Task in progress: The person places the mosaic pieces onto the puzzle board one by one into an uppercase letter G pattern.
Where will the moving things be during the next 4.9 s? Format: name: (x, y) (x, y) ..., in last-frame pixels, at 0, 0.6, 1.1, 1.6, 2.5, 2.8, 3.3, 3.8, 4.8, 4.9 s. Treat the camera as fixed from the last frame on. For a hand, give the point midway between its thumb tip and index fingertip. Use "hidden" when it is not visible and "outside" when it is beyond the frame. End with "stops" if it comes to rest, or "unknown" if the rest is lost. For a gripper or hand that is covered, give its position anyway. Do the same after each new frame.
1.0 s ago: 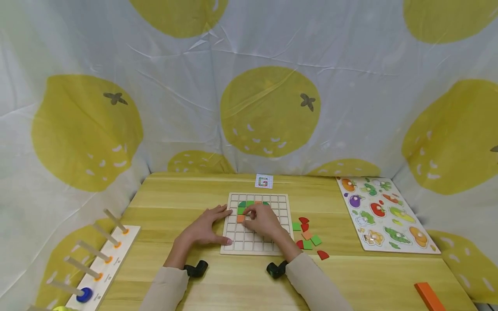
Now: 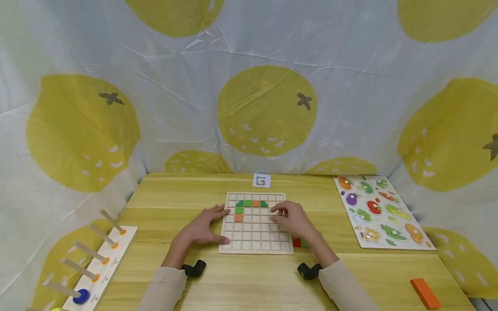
green square tile: (294, 225) (294, 225) (294, 225) (294, 224) (280, 217) (272, 219) (255, 219) (241, 223) (236, 226) (236, 226)
right hand: (265, 217) (290, 223) (290, 227) (291, 226) (277, 220) (269, 222) (251, 222) (238, 226) (233, 228) (233, 228)

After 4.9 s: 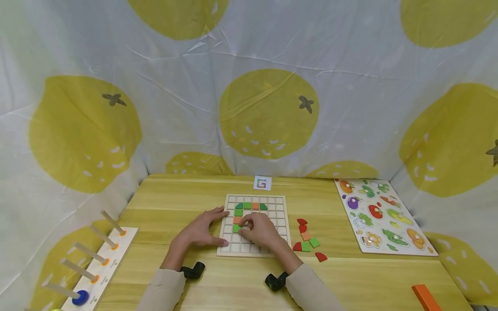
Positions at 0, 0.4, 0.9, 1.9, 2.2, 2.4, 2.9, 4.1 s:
right hand: (234, 230) (244, 227) (273, 224) (301, 228) (301, 227) (301, 227) (299, 231) (292, 227)

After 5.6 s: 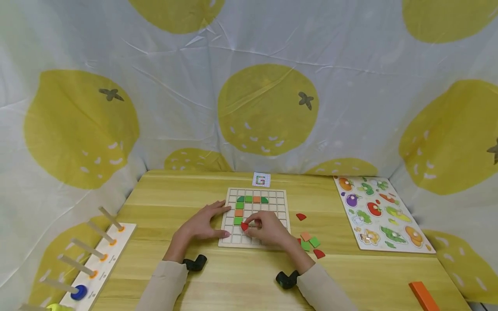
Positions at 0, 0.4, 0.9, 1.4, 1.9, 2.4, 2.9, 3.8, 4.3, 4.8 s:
green square tile: (314, 242) (314, 242) (314, 242) (314, 242) (314, 242) (314, 242) (314, 242) (318, 236) (319, 235) (317, 229)
right hand: (240, 230) (234, 231) (232, 231) (233, 230) (238, 227) (266, 220) (293, 220) (312, 232) (315, 237) (314, 232)

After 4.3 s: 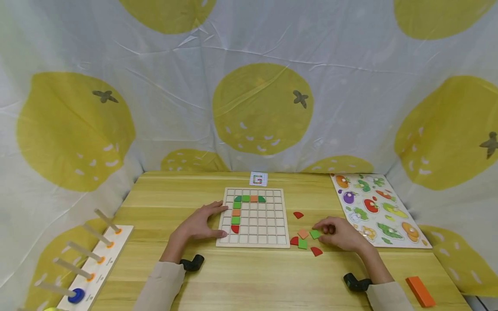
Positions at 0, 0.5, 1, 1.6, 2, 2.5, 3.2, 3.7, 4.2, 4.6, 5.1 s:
green square tile: (315, 233) (313, 227) (303, 220) (277, 220) (260, 223) (247, 227) stops
right hand: (311, 235) (310, 230) (300, 223) (273, 223) (255, 226) (243, 230) (240, 231) (242, 230) (271, 223) (289, 225) (299, 235)

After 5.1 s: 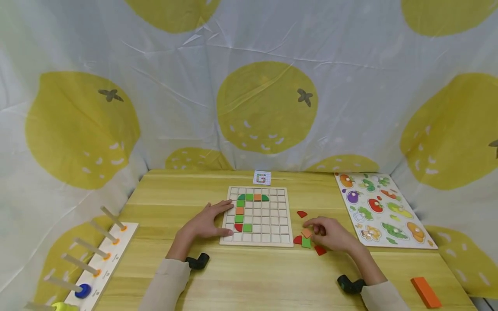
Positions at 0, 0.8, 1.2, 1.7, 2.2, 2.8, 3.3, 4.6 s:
orange square tile: (307, 232) (309, 230) (309, 227) (300, 224) (283, 223) (265, 225) (257, 227) (256, 228)
right hand: (302, 234) (305, 234) (305, 230) (296, 228) (278, 226) (261, 229) (253, 230) (265, 227)

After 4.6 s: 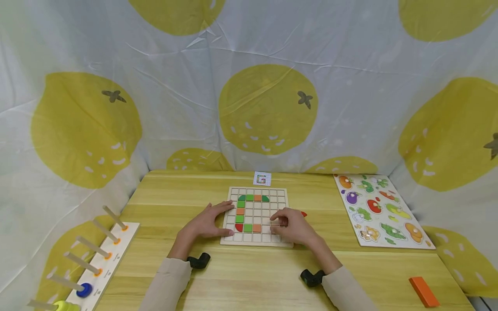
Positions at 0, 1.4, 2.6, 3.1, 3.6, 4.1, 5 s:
red quarter-circle tile: (304, 214) (302, 215) (299, 218) (298, 217) (287, 221) (274, 224) (267, 227)
right hand: (266, 226) (300, 218) (295, 221) (293, 220) (282, 224) (269, 227) (262, 230)

